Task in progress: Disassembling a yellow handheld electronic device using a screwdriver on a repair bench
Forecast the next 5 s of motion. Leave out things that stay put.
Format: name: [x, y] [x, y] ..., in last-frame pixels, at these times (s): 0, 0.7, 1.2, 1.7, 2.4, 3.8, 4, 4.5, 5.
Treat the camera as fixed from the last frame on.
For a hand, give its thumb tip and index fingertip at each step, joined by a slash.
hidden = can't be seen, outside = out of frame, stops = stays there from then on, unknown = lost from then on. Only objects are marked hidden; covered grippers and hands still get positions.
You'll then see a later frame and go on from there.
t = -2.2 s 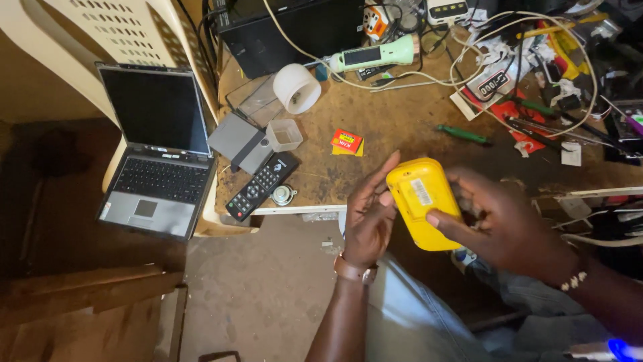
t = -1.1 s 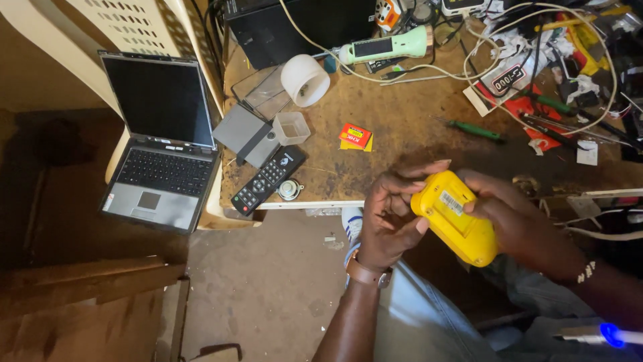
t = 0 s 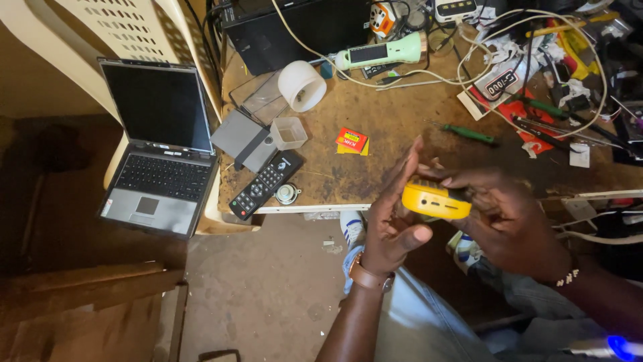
yellow handheld device with keypad: [436, 200] [431, 209] [432, 210] [427, 207] [403, 205] [403, 196] [398, 209] [391, 195] [394, 199]
left hand: [427, 232]/[417, 155] [425, 241]/[418, 158] [429, 242]/[418, 161] [433, 240]/[429, 177] [368, 197]/[361, 139] [385, 201]/[374, 142] [371, 198]/[377, 141] [388, 186]/[379, 153] [390, 181]/[397, 172]
right hand: [449, 216]/[446, 187] [452, 222]/[442, 204] [450, 222]/[442, 205] [441, 235]/[429, 203] [429, 245]/[410, 235] [421, 236]/[412, 183] [427, 276]/[428, 182] [443, 185]/[440, 157] [542, 141]/[543, 143]

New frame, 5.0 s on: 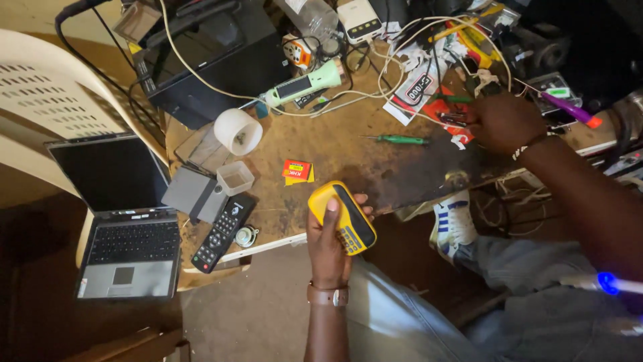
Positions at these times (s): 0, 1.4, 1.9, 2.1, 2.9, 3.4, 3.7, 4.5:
yellow handheld device with keypad: [343, 217] [318, 212] [325, 215] [327, 214] [330, 213] [330, 216] [330, 217] [322, 199]
black metal tweezers: [459, 122] [379, 200] [383, 221] [385, 229] [371, 230] hidden hidden hidden
left hand: [333, 202]/[342, 191] [320, 197]/[303, 195] [320, 199]/[311, 201] [324, 201]/[309, 197] [289, 209]/[311, 190] [293, 204]/[327, 196] [296, 202]/[330, 201] [307, 204]/[288, 170]
right hand: [472, 127]/[475, 129] [368, 208]/[362, 206] [381, 185]/[385, 200] [377, 233]/[358, 239] [366, 232]/[373, 246] [362, 242]/[378, 253] [360, 242]/[372, 255] [359, 237]/[354, 251]

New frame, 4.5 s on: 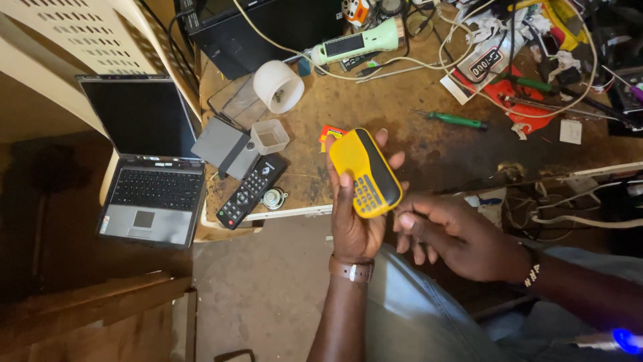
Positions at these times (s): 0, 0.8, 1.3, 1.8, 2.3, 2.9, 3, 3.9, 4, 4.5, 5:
yellow handheld device with keypad: [365, 173] [366, 188] [361, 183] [359, 186] [372, 167] [375, 170] [383, 170] [369, 192] [369, 191] [363, 182] [360, 183]
black metal tweezers: hidden [411, 229] [406, 223] [401, 217] [439, 176] [439, 175] [444, 170] [431, 207] [427, 212] [412, 225] [417, 220]
left hand: [350, 176]/[332, 137] [335, 176]/[349, 149] [329, 177]/[380, 163] [327, 174]/[372, 161] [351, 172]/[337, 152] [360, 176]/[338, 155] [357, 186]/[346, 157] [358, 190]/[386, 147] [369, 188]/[378, 142] [376, 171]/[340, 154] [376, 171]/[335, 158]
right hand: [403, 219]/[392, 233] [393, 230]/[391, 248] [379, 214]/[378, 228] [388, 215]/[389, 232] [417, 189]/[416, 163] [409, 194]/[406, 155] [416, 185]/[410, 155] [421, 206]/[417, 206] [417, 217]/[392, 193] [394, 228]/[404, 247] [397, 221]/[406, 237]

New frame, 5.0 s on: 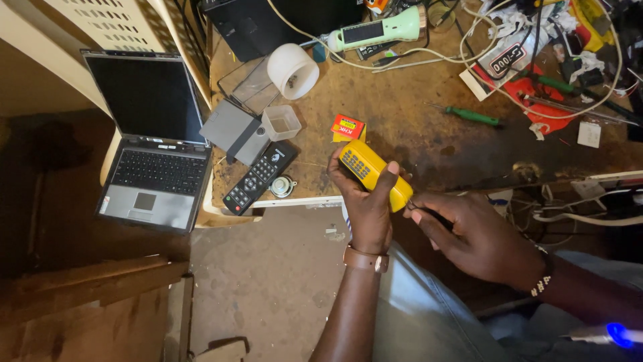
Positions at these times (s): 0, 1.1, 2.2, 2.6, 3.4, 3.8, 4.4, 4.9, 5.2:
yellow handheld device with keypad: [376, 176] [373, 179] [373, 175] [367, 173] [402, 169] [393, 167] stops
black metal tweezers: [434, 216] [420, 220] [421, 206] [420, 199] [438, 171] [445, 161] [441, 177] [436, 175] [437, 173]
left hand: [394, 165]/[351, 149] [382, 165]/[349, 146] [381, 163]/[358, 159] [379, 165]/[345, 154] [406, 202]/[388, 156] [399, 178]/[397, 146] [396, 166]/[399, 147] [392, 163]/[397, 144] [398, 163]/[400, 146]
right hand: [413, 215]/[421, 232] [405, 219]/[395, 227] [417, 201]/[407, 226] [418, 196]/[402, 213] [425, 175]/[420, 163] [435, 157]/[425, 169] [430, 164]/[422, 170] [427, 164]/[419, 165] [431, 160]/[422, 167]

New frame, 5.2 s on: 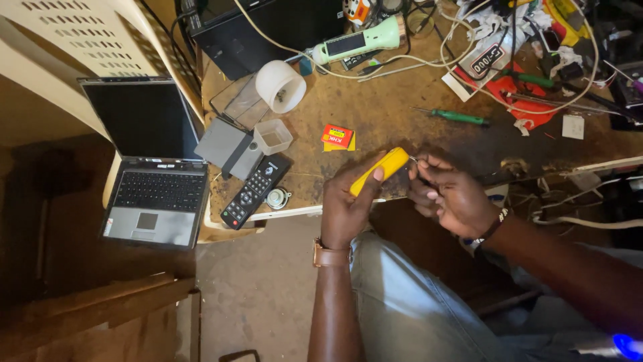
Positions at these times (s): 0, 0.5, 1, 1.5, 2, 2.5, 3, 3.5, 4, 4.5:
yellow handheld device with keypad: [380, 171] [381, 172] [380, 171] [382, 171] [382, 171] [382, 172] [381, 173] [382, 177] [396, 194] [382, 197]
black metal tweezers: [424, 177] [427, 176] [425, 178] [424, 183] [418, 187] [418, 177] [451, 156] [484, 135] [518, 114] [518, 114]
left hand: [384, 171]/[385, 154] [385, 170]/[386, 151] [380, 170]/[385, 152] [380, 169]/[384, 148] [383, 170]/[385, 151] [383, 171]/[386, 152] [374, 171]/[386, 155] [397, 190]/[385, 156] [381, 186]/[379, 166] [307, 174]/[332, 163]
right hand: [418, 165]/[410, 172] [416, 162]/[415, 168] [419, 163]/[414, 179] [418, 165]/[413, 181] [417, 163]/[408, 181] [417, 156]/[419, 182] [414, 153]/[428, 178] [437, 159]/[443, 151] [451, 167]/[422, 135] [422, 204]/[403, 174]

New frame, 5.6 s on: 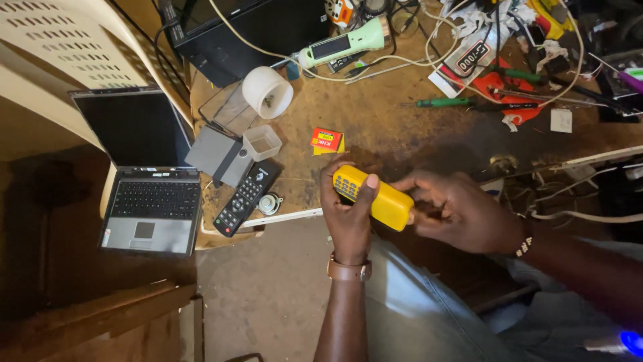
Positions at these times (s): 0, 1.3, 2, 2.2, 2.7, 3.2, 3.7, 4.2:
yellow handheld device with keypad: [373, 198] [394, 211] [396, 183] [395, 184] [406, 190] [405, 190] [357, 177] [360, 170]
green screwdriver: [443, 103] [443, 103] [443, 103] [443, 103] [443, 103] [443, 103] [443, 103] [431, 132]
left hand: [366, 176]/[342, 166] [353, 204]/[393, 164] [386, 211]/[388, 183] [390, 230]/[365, 188] [408, 226]/[377, 193] [387, 235]/[373, 190] [326, 187]/[361, 148] [333, 177]/[356, 142]
right hand: [407, 222]/[391, 194] [413, 215]/[391, 194] [403, 243]/[402, 185] [396, 250]/[399, 193] [399, 234]/[410, 205] [400, 253]/[409, 211] [492, 102]/[480, 81] [432, 145]/[428, 123]

